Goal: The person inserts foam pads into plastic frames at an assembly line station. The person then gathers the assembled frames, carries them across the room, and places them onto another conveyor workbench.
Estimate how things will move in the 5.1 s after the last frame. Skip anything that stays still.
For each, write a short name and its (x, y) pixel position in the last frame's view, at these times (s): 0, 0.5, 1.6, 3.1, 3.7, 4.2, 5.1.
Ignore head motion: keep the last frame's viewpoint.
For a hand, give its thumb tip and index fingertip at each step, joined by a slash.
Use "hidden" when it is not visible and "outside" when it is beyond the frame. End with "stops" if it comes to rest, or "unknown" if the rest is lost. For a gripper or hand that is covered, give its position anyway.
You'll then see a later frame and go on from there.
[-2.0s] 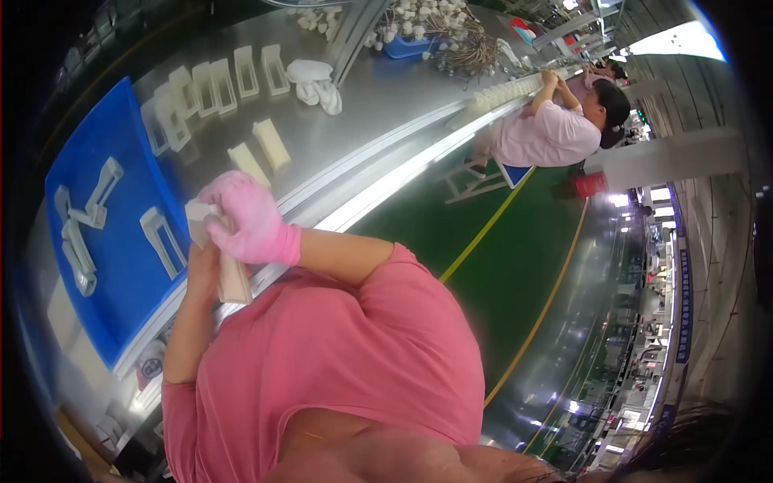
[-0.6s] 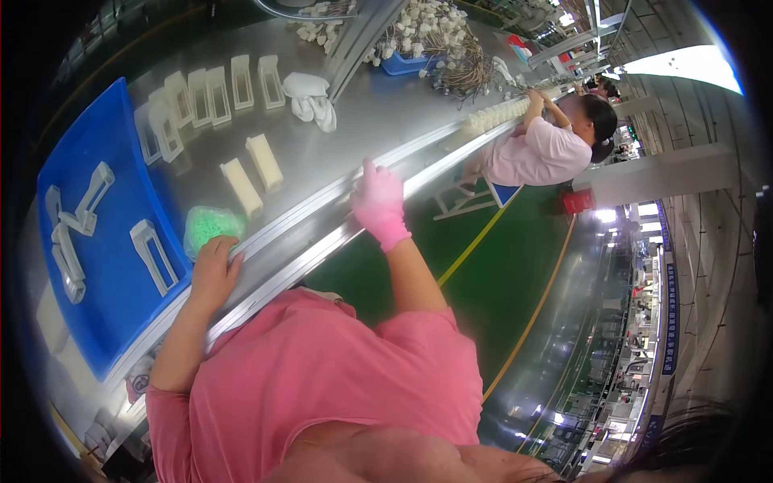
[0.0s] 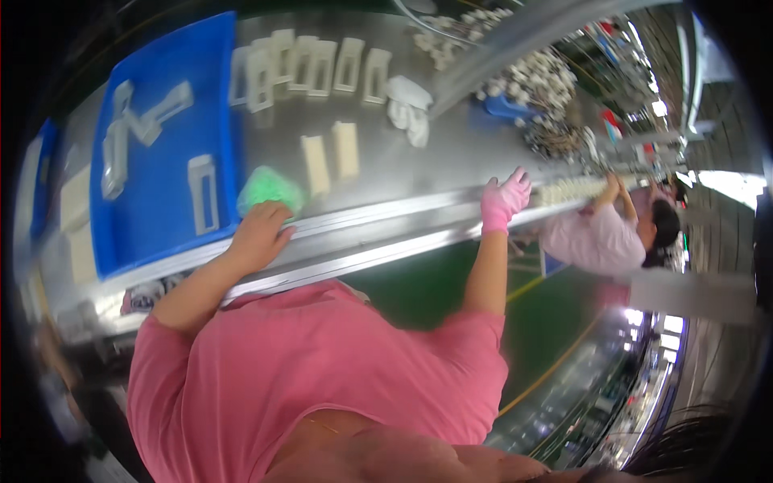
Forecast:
bunch of white plastic frames: (278, 68) (278, 68) (276, 62) (275, 72) (317, 85) (354, 117) (323, 123)
white plastic frame: (321, 68) (321, 68) (322, 54) (305, 56) (352, 74) (422, 117) (359, 115)
left hand: (287, 229)/(287, 214) (291, 225)/(289, 210) (259, 93)/(248, 83) (265, 86)/(276, 84) (320, 106)/(323, 98) (330, 116)/(354, 117) (327, 128)/(341, 124)
right hand: (494, 178)/(523, 166) (368, 144)/(375, 123) (304, 70)/(320, 67) (295, 88)/(305, 78) (334, 107)/(360, 80) (390, 133)/(367, 124) (341, 147)/(348, 116)

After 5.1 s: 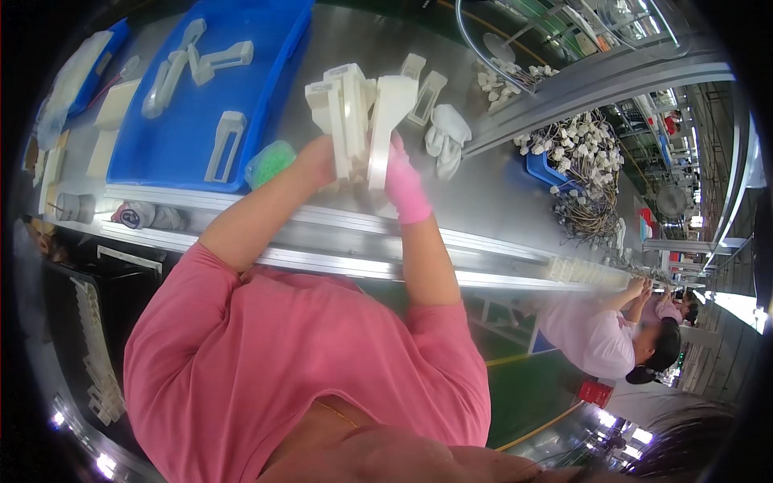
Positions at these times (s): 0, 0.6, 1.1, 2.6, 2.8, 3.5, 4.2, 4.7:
bunch of white plastic frames: (350, 118) (340, 120) (348, 125) (350, 126) (349, 124) (338, 125) (334, 123) (330, 122)
white plastic frame: (388, 123) (385, 140) (384, 143) (377, 160) (375, 160) (375, 163) (368, 171) (398, 159)
right hand: (363, 149)/(381, 124) (380, 141)/(405, 119) (381, 132)/(412, 124) (387, 146)/(426, 114) (380, 148)/(421, 115) (393, 151)/(421, 118) (385, 156)/(412, 123) (399, 141)/(403, 127)

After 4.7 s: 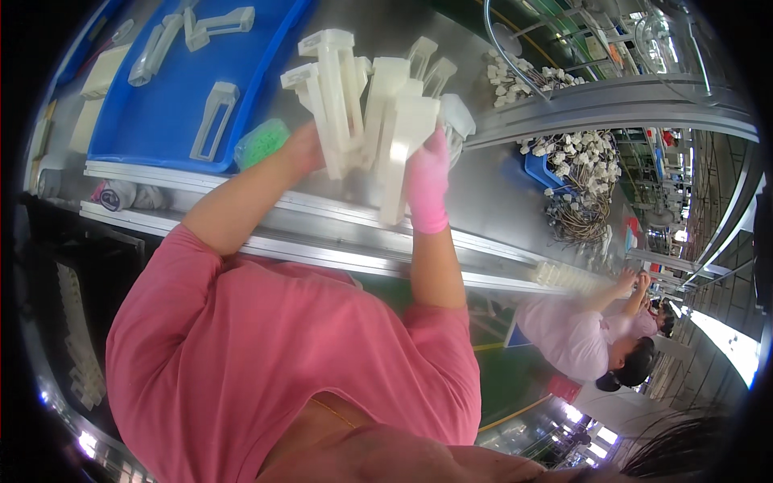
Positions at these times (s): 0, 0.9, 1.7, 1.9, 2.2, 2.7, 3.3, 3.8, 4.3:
bunch of white plastic frames: (333, 103) (338, 101) (332, 105) (337, 106) (327, 86) (271, 67) (257, 92) (270, 93) (277, 85)
white plastic frame: (403, 151) (418, 159) (392, 153) (400, 148) (394, 148) (419, 78) (395, 72) (393, 101) (437, 96)
white plastic frame: (419, 58) (419, 58) (419, 58) (419, 58) (419, 58) (419, 58) (415, 19) (406, 67) (391, 60)
white plastic frame: (438, 77) (438, 77) (438, 77) (438, 77) (438, 77) (438, 77) (438, 77) (419, 59) (382, 56)
left hand: (345, 118)/(363, 113) (342, 112)/(364, 116) (333, 115)/(355, 119) (339, 119)/(359, 118) (328, 92)/(350, 92) (261, 86)/(290, 79) (256, 98)/(280, 97) (271, 100)/(295, 96) (268, 86)/(296, 80)
right hand: (407, 132)/(412, 118) (411, 138)/(401, 125) (403, 129)/(395, 121) (397, 128)/(396, 119) (398, 120)/(392, 112) (416, 70)/(419, 70) (400, 57)/(395, 59) (404, 99)/(415, 96) (424, 74)/(428, 67)

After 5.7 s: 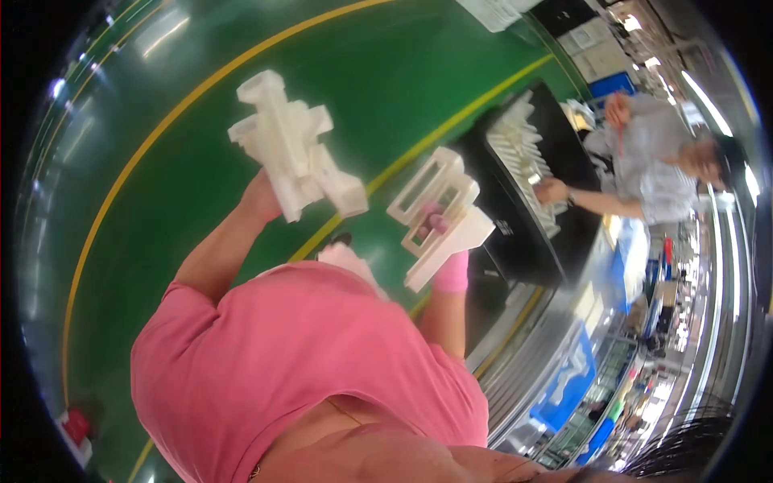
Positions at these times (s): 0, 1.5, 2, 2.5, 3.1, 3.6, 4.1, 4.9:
bunch of white plastic frames: (287, 147) (482, 6) (517, 1) (550, 13) (579, 24) (591, 31) (615, 54) (642, 89)
white plastic frame: (451, 246) (507, 78) (527, 91) (548, 79) (577, 74) (601, 65) (615, 77) (633, 111)
white plastic frame: (440, 215) (519, 50) (539, 65) (559, 61) (588, 57) (610, 54) (625, 66) (642, 101)
white plastic frame: (424, 185) (518, 45) (539, 62) (560, 58) (588, 55) (610, 52) (625, 65) (642, 100)
left hand: (290, 160)/(314, 146) (477, 3)/(487, 10) (514, 1)/(523, 5) (547, 9)/(552, 16) (576, 21)/(579, 26) (590, 30)/(593, 35) (614, 53)/(615, 56) (641, 88)/(642, 91)
right hand: (437, 220)/(429, 210) (505, 67)/(507, 71) (525, 82)/(523, 82) (549, 74)/(547, 74) (579, 71)/(577, 74) (601, 61)/(603, 65) (616, 75)/(615, 78) (632, 109)/(632, 110)

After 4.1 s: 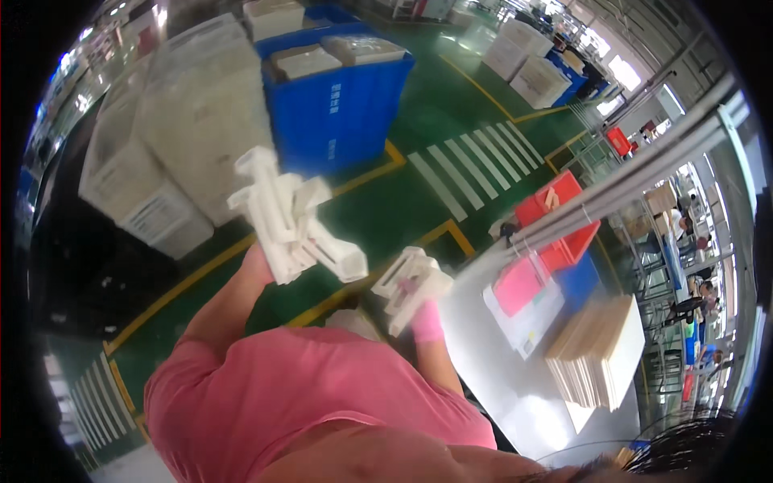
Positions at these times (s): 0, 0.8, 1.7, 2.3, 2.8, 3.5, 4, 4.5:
bunch of white plastic frames: (286, 219) (422, 61) (420, 32) (409, 11) (378, 5) outside outside outside
white plastic frame: (419, 299) (477, 158) (469, 73) (446, 55) (420, 30) outside outside outside
white plastic frame: (408, 283) (471, 151) (464, 69) (442, 53) (416, 29) outside outside outside
white plastic frame: (397, 272) (466, 146) (459, 66) (439, 52) (413, 29) outside outside outside
left hand: (280, 221)/(302, 226) (421, 61)/(429, 63) (419, 33)/(426, 35) (410, 10)/(413, 13) (378, 5)/(381, 7) outside outside outside
right hand: (404, 281)/(409, 272) (465, 150)/(466, 147) (461, 66)/(458, 69) (439, 54)/(438, 53) (418, 28)/(414, 30) outside outside outside

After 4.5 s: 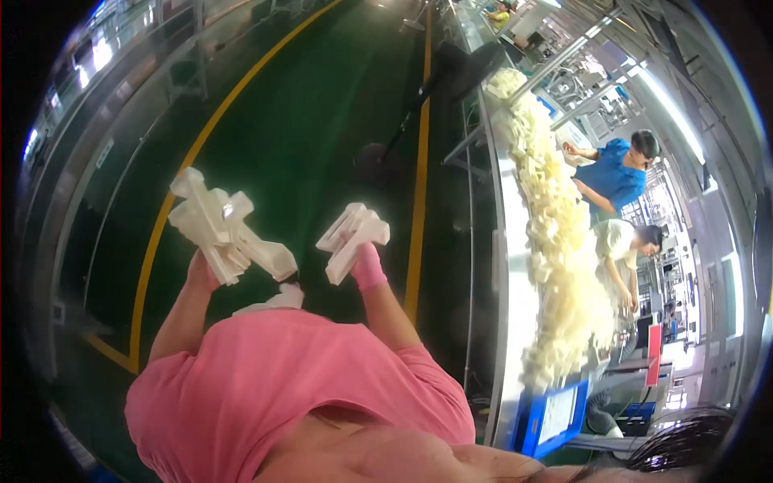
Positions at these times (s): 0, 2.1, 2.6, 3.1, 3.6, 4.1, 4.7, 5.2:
bunch of white plastic frames: (221, 229) (394, 7) (426, 4) (427, 1) (442, 0) outside (466, 5) (467, 9)
white plastic frame: (358, 248) (426, 39) (444, 42) (452, 21) (460, 18) (464, 17) (461, 19) (475, 23)
white plastic frame: (348, 234) (423, 36) (442, 40) (449, 19) (459, 17) (466, 16) (460, 19) (475, 23)
white plastic frame: (341, 226) (420, 39) (439, 41) (446, 20) (458, 18) stops
left hand: (210, 231)/(237, 230) (392, 6)/(397, 11) (423, 3)/(428, 6) (426, 1)/(431, 5) outside/(444, 3) outside (463, 4)/(466, 6) (465, 10)/(468, 11)
right hand: (346, 234)/(348, 224) (425, 35)/(424, 37) (441, 37)/(442, 41) (449, 18)/(449, 20) (460, 16)/(459, 17) (464, 17)/(466, 17) (462, 19)/(463, 20) (478, 24)/(479, 24)

